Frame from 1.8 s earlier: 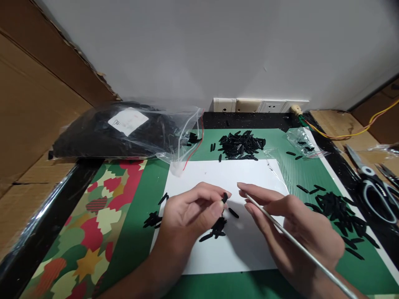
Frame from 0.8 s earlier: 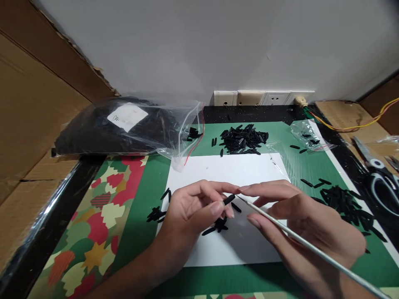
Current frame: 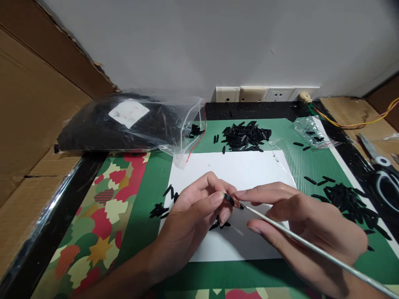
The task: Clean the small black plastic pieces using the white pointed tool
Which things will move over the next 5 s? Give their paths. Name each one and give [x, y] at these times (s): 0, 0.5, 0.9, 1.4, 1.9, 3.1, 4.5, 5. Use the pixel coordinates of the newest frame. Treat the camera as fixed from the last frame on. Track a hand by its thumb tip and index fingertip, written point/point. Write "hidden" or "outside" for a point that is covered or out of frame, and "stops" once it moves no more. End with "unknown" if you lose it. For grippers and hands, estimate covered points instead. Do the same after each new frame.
white pointed tool: [302, 242] [303, 246] [286, 245] [251, 227] [288, 241] [266, 239] [299, 253] [279, 248]
left hand: [225, 191]/[224, 204] [227, 193]/[228, 202] [226, 195]/[226, 201] [233, 194]/[229, 204] [233, 190]/[228, 202] [232, 192]/[229, 201] [234, 202]/[232, 208] [231, 200]/[230, 205]
right hand: [248, 219]/[262, 232] [248, 219]/[264, 239] [249, 214]/[254, 238] [261, 223]/[236, 219] [255, 205]/[265, 231] [256, 215]/[256, 246] [252, 226]/[238, 211] [260, 213]/[240, 207]

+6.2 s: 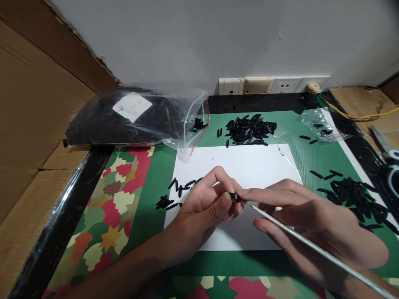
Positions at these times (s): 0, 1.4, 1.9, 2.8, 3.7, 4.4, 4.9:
white pointed tool: [309, 243] [274, 236] [288, 210] [310, 234] [296, 234] [298, 242] [304, 245]
small black plastic piece: [235, 197] [246, 200] [240, 191] [240, 189] [238, 186] [237, 187] [238, 191]
left hand: [237, 195]/[233, 202] [245, 198]/[246, 210] [235, 189]/[228, 203] [236, 189]/[231, 201] [234, 188]/[230, 203] [236, 191]/[232, 206] [235, 195]/[237, 203]
right hand: [260, 211]/[240, 197] [257, 211]/[266, 239] [269, 171]/[265, 180] [264, 206]/[267, 213] [258, 202]/[260, 210] [259, 206]/[266, 223] [265, 208]/[268, 227]

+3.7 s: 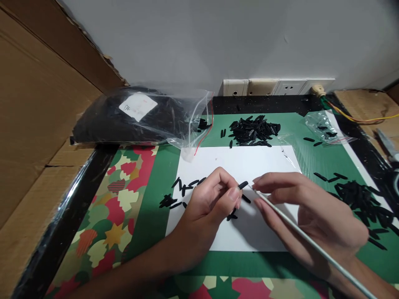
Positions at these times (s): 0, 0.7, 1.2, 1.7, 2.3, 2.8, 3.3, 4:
white pointed tool: [302, 234] [304, 243] [311, 245] [310, 241] [314, 241] [269, 229] [285, 233] [314, 241]
small black plastic piece: [243, 185] [242, 186] [243, 191] [246, 193] [245, 194] [246, 196] [253, 206] [244, 197]
left hand: [240, 187]/[235, 202] [242, 190]/[237, 205] [241, 194]/[242, 202] [238, 194]/[243, 202] [244, 199]/[243, 208] [245, 194]/[247, 205] [253, 211]/[257, 220] [244, 201]/[246, 208]
right hand: [263, 201]/[266, 210] [263, 206]/[272, 223] [270, 208]/[274, 227] [268, 215]/[250, 198] [268, 216]/[250, 198] [281, 217]/[247, 197] unknown

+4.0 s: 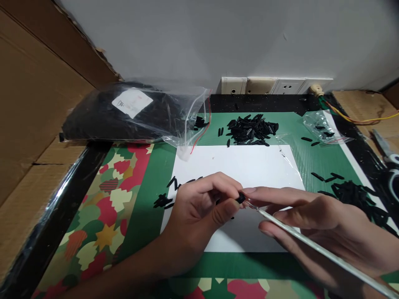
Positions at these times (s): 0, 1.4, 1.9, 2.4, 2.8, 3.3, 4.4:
white pointed tool: [313, 245] hidden [314, 234] [322, 228] [315, 237] [329, 243] [275, 215]
small black plastic piece: [241, 198] [245, 202] [244, 201] [241, 195] [239, 189] [246, 192] [249, 196]
left hand: [241, 202]/[242, 209] [243, 200]/[245, 211] [246, 204]/[249, 214] [240, 201]/[242, 208] [236, 195]/[237, 203] [240, 192]/[239, 203] [241, 195]/[240, 206]

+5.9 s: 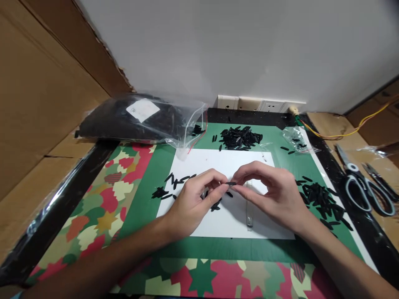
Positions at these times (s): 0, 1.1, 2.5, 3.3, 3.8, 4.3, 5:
left hand: [227, 186]/[228, 190] [226, 190]/[229, 195] [226, 189]/[229, 199] [222, 185]/[224, 202] [222, 185]/[224, 203] [222, 185]/[224, 202] [225, 191]/[226, 205]

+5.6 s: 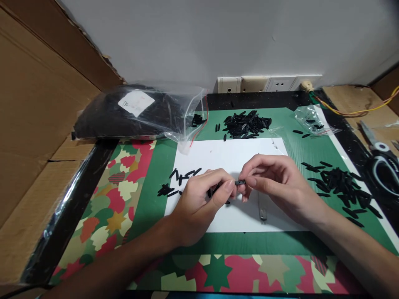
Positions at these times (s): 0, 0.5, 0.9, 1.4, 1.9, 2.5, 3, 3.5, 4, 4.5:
small black plastic piece: [240, 183] [240, 184] [239, 184] [239, 183] [240, 183] [269, 181] hidden hidden hidden hidden
left hand: [233, 181]/[235, 199] [235, 184]/[239, 199] [233, 183]/[240, 197] [231, 182]/[238, 196] [230, 182]/[235, 198] [226, 180]/[235, 201] [220, 177]/[229, 200] [199, 156]/[195, 184] [204, 159]/[202, 186] [208, 162]/[206, 188]
right hand: [244, 180]/[241, 183] [243, 184]/[240, 181] [242, 185]/[239, 180] [244, 180]/[238, 174] [244, 177]/[239, 175] [268, 177]/[265, 180] unknown

